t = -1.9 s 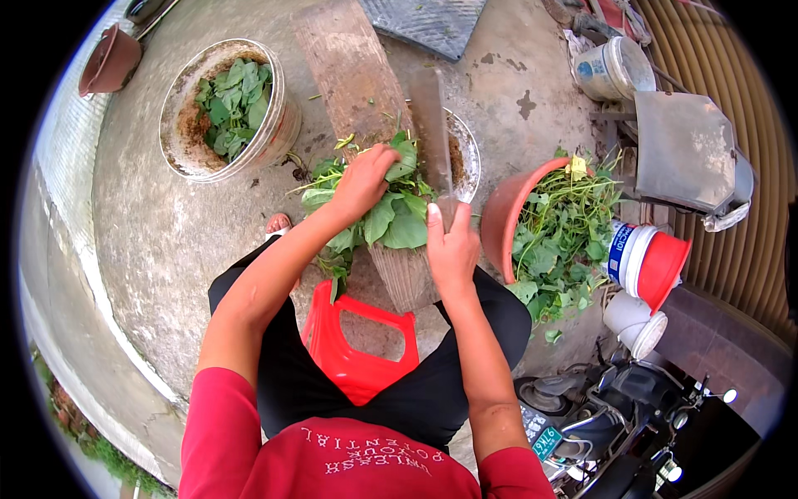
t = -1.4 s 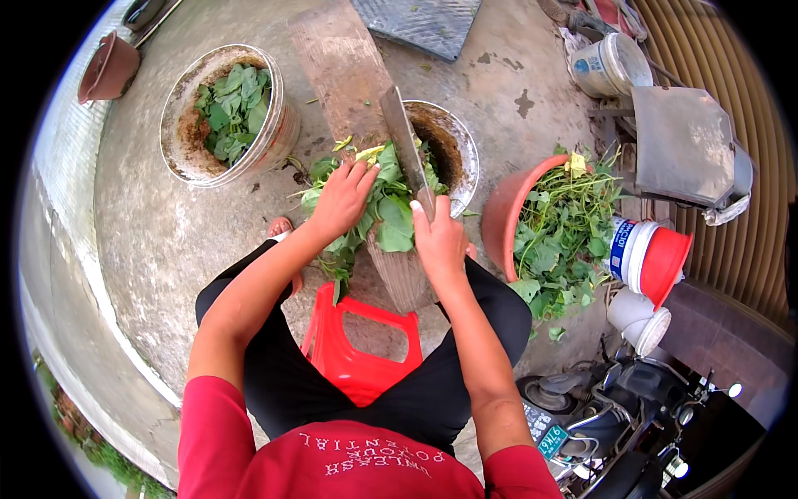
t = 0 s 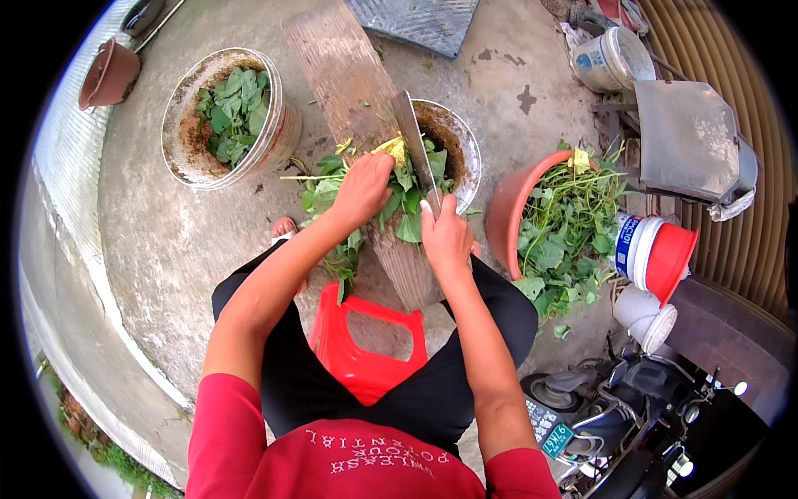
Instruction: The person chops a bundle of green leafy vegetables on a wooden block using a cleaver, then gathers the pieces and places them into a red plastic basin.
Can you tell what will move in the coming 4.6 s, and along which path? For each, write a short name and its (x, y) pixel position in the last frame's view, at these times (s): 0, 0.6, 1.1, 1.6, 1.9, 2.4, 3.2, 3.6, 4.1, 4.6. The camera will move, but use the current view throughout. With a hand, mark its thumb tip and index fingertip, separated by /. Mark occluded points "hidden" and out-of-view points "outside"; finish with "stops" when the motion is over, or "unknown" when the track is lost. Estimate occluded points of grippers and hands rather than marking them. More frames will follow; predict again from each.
steel cleaver with wooden handle: (416, 152) (405, 156) (410, 152) (426, 156) (440, 144) (417, 146) (406, 154) (444, 142) (426, 139) (422, 140)
left hand: (385, 186)/(391, 163) (369, 187)/(367, 183) (372, 187)/(370, 184) (375, 179)/(374, 176) (390, 170)/(389, 164) (374, 193)/(372, 163) (376, 178)/(376, 173) (402, 180)/(399, 163) (385, 180)/(383, 172) (387, 180)/(386, 176)
right hand: (424, 202)/(443, 200) (419, 207)/(438, 206) (417, 207)/(437, 206) (430, 204)/(449, 205) (438, 201)/(456, 203) (421, 198)/(441, 197) (417, 201)/(437, 200) (439, 196)/(458, 198) (427, 201)/(448, 202) (426, 202)/(446, 201)

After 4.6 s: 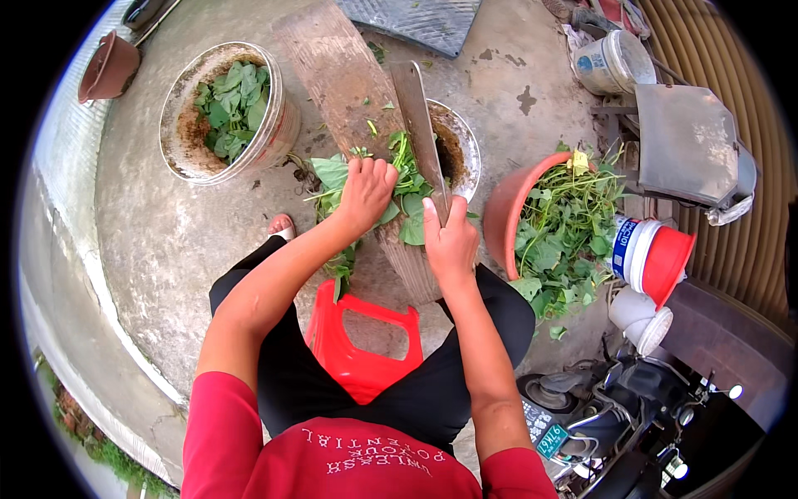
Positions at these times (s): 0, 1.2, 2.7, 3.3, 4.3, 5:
steel cleaver with wooden handle: (423, 140) (426, 154) (428, 155) (425, 155) (430, 153) (424, 127)
bundle of leafy greens: (382, 190) (377, 189) (388, 184) (390, 184) (392, 172) (398, 167)
left hand: (386, 179)/(386, 175) (390, 182)/(394, 154) (397, 187)/(400, 173) (390, 186)/(398, 171) (404, 195)/(402, 170) (380, 182)/(391, 172)
right hand: (425, 202)/(446, 201) (429, 203)/(448, 203) (435, 197)/(454, 195) (432, 198)/(450, 199) (436, 196)/(453, 196) (432, 185)/(451, 186)

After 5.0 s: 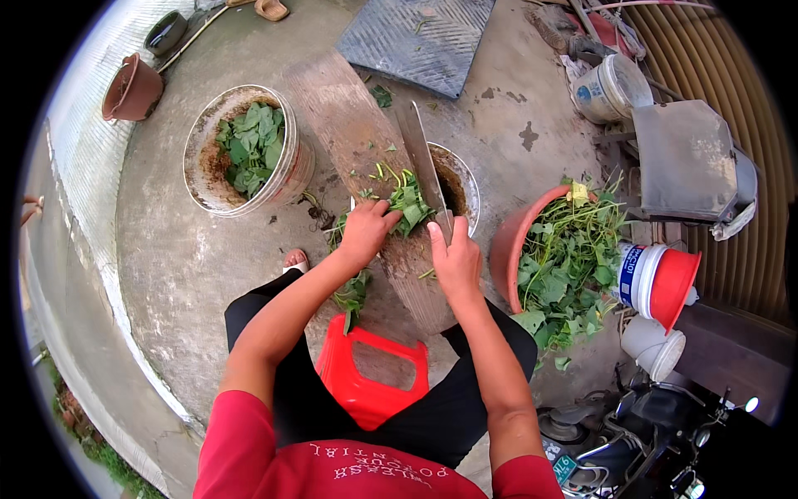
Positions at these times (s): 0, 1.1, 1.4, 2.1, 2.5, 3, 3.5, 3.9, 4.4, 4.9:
steel cleaver with wooden handle: (424, 168) (407, 192) (419, 174) (417, 181) (411, 183) (414, 180) (395, 194) (425, 189) (368, 186) (446, 177)
bundle of leafy greens: (403, 206) (404, 207) (400, 211) (404, 211) (408, 212) (406, 213) (418, 201) (439, 191) (419, 192) hidden
wooden plank: (373, 175) (373, 175) (373, 175) (373, 175) (373, 175) (373, 175) (373, 175) (380, 183) (383, 180) (385, 187)
left hand: (386, 220)/(396, 211) (388, 216)/(388, 202) (387, 215)/(380, 205) (403, 215)/(395, 204) (392, 224)/(387, 213) (390, 218)/(383, 208) (378, 218)/(378, 206) (369, 232)/(361, 219) (365, 227)/(358, 216) (365, 230)/(363, 230)
right hand: (432, 223)/(450, 223) (418, 233)/(439, 232) (426, 231)/(446, 232) (424, 234)/(445, 236) (423, 235)/(442, 233) (422, 240)/(443, 239) (413, 246)/(432, 244) (433, 228)/(449, 230) (387, 226)/(407, 223) (451, 218)/(469, 220)

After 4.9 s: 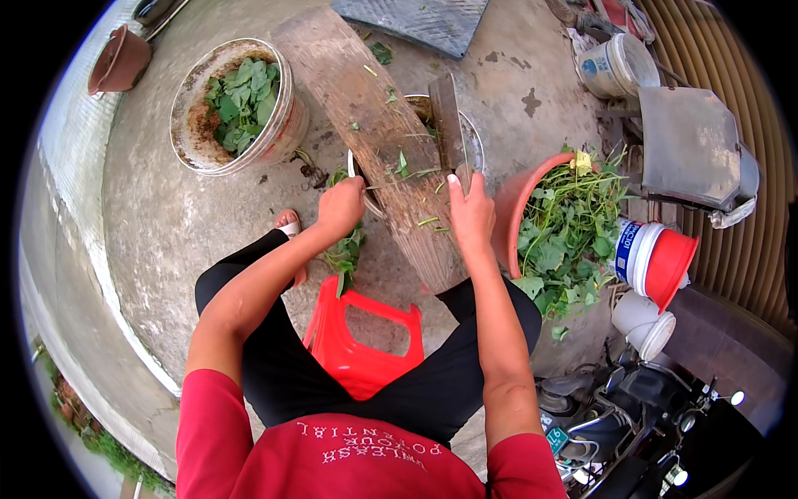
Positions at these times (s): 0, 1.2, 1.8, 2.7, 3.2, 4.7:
steel cleaver with wooden handle: (449, 132) (416, 177) stops
left hand: (360, 186)/(358, 186) (352, 234)/(345, 220) (347, 289)/(347, 279) (336, 300)/(341, 292) (338, 297)/(341, 291) (319, 286)/(327, 277)
right hand: (453, 174)/(471, 178) (394, 284)/(390, 278) unknown

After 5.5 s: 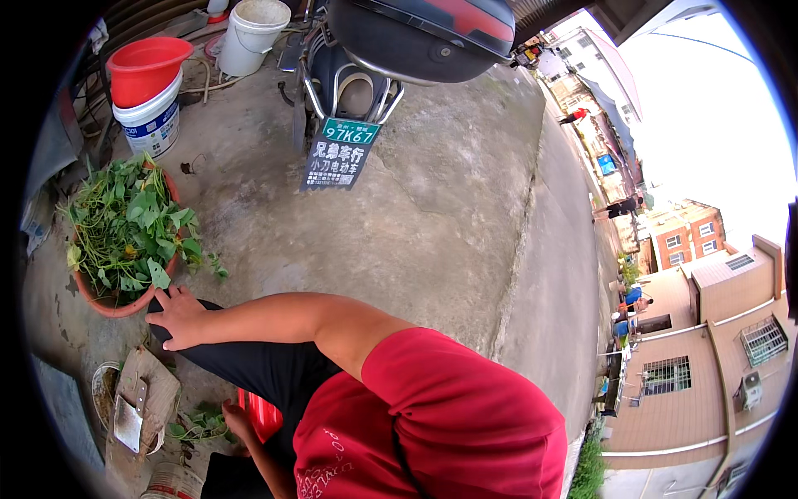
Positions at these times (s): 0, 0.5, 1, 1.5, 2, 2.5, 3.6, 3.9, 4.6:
leafy vine sprig: (203, 425) (203, 425) (203, 425) (203, 425) (210, 420) (204, 427) hidden (107, 472) (138, 449)
left hand: (232, 403)/(227, 397) (233, 408)/(231, 404) (244, 414)/(238, 411) (231, 416)/(225, 419) (232, 397)/(231, 401) (231, 408)/(226, 408) (133, 482)/(125, 486) (116, 454)/(107, 453) (176, 449)/(167, 446)
right hand: (169, 345)/(151, 316) (156, 352)/(148, 330) (152, 327)/(147, 315) (155, 318)/(147, 308) (156, 310)/(145, 304) (151, 318)/(143, 311) stops

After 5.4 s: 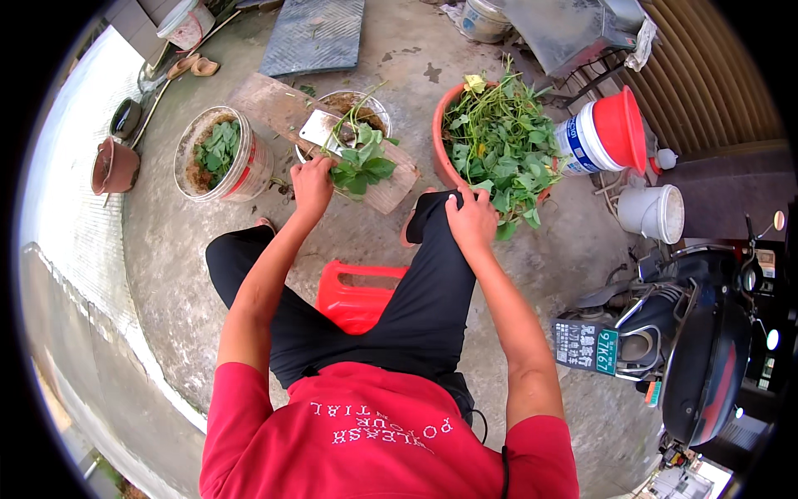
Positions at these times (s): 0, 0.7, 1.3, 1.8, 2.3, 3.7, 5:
left hand: (325, 170)/(334, 164) (340, 192)/(338, 178) (323, 240)/(321, 225) (330, 266)/(334, 252) (331, 278)/(338, 265) (363, 272)/(365, 261) (354, 285)/(351, 271)
right hand: (455, 194)/(466, 187) (456, 192)/(466, 184) (504, 468)/(484, 498) unknown

